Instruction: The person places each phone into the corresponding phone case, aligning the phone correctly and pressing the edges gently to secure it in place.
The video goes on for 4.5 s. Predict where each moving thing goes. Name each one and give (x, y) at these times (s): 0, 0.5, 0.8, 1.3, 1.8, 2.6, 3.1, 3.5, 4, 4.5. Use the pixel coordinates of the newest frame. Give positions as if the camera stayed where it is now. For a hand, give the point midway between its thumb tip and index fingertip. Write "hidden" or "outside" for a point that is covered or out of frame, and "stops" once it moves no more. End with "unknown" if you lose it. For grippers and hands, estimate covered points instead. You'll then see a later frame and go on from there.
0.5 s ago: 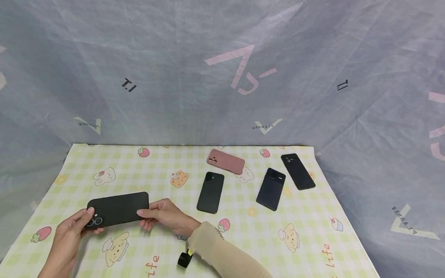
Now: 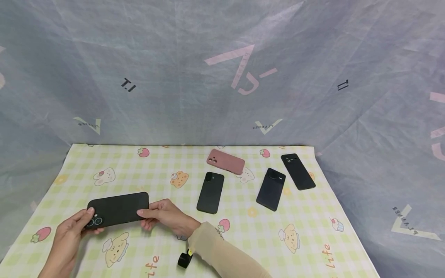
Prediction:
phone in black case: (118, 210) (118, 211) (119, 213) (120, 216) (121, 216) (125, 204) (125, 205) (127, 203) (125, 204) (128, 201)
left hand: (97, 211) (97, 210) (98, 211) (101, 213) (101, 211) (121, 204) (123, 205) (122, 202) (117, 199) (120, 194)
right hand: (138, 218) (138, 220) (138, 217) (139, 208) (140, 209) (138, 209) (137, 213) (139, 215) (160, 208) (195, 189)

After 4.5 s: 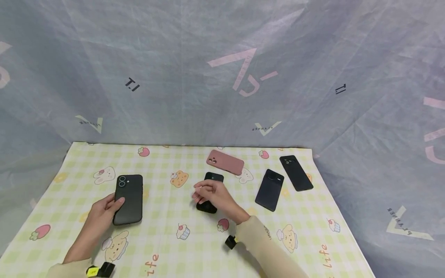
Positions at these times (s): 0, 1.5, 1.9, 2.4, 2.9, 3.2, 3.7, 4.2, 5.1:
phone in black case: (129, 199) (137, 197) stops
left hand: (120, 192) (127, 194) (128, 196) (129, 194) (157, 190) (179, 193) (197, 195) (207, 197) (211, 195)
right hand: (196, 188) (233, 162) stops

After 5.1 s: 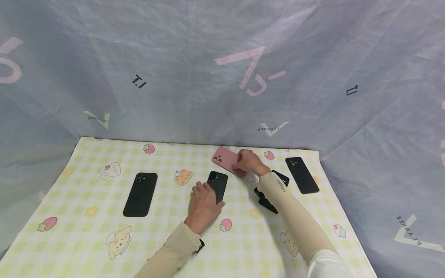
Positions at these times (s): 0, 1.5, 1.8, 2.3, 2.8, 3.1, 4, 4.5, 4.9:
black phone: (215, 192) (214, 192) (214, 191) (211, 193) (208, 197) (206, 200) (198, 196) (200, 192) (201, 193)
pink phone case: (229, 161) (230, 163) (230, 164) (228, 168) (226, 171) (227, 174) (225, 182) (221, 184) (216, 186)
left hand: (215, 195) (210, 189) (209, 187) (207, 191) (203, 194) (200, 196) (191, 193) (192, 190) (197, 190)
right hand: (235, 164) (235, 161) (238, 159) (236, 164) (236, 169) (236, 173) (235, 182) (230, 186) (225, 188)

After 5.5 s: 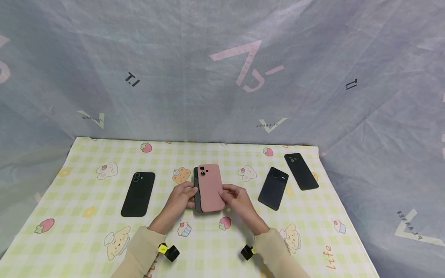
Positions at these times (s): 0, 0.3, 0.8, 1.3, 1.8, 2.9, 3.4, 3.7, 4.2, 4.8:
pink phone case: (211, 188) (211, 188) (211, 190) (210, 191) (209, 191) (211, 193) (211, 194) (211, 196) (211, 202) (209, 217)
left hand: (198, 188) (199, 188) (200, 189) (203, 190) (203, 192) (204, 193) (203, 195) (203, 197) (199, 195) (199, 202)
right hand: (219, 190) (218, 192) (219, 193) (218, 195) (218, 195) (217, 196) (217, 197) (217, 198) (217, 201) (214, 213)

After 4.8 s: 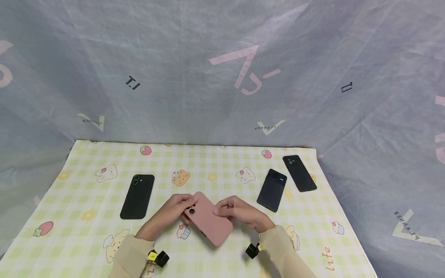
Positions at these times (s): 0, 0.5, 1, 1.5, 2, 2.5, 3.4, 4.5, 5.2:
pink phone case: (209, 219) (209, 218) (208, 214) (205, 202) (204, 196) (205, 197) (204, 201) stops
left hand: (198, 203) (199, 205) (196, 202) (192, 191) (189, 185) (191, 189) (189, 188) (189, 188) (190, 192)
right hand: (214, 214) (212, 214) (211, 210) (215, 199) stops

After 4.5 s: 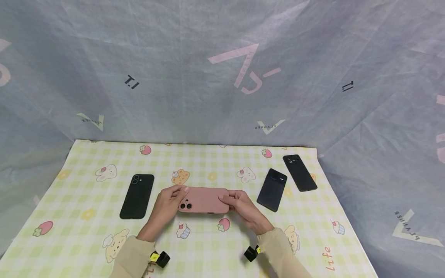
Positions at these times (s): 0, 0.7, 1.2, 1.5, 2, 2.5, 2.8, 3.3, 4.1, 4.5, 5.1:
left hand: (188, 187) (190, 192) (190, 192) (191, 193) (192, 193) (192, 194) (193, 202) (192, 205) (192, 203) (191, 202) (191, 198)

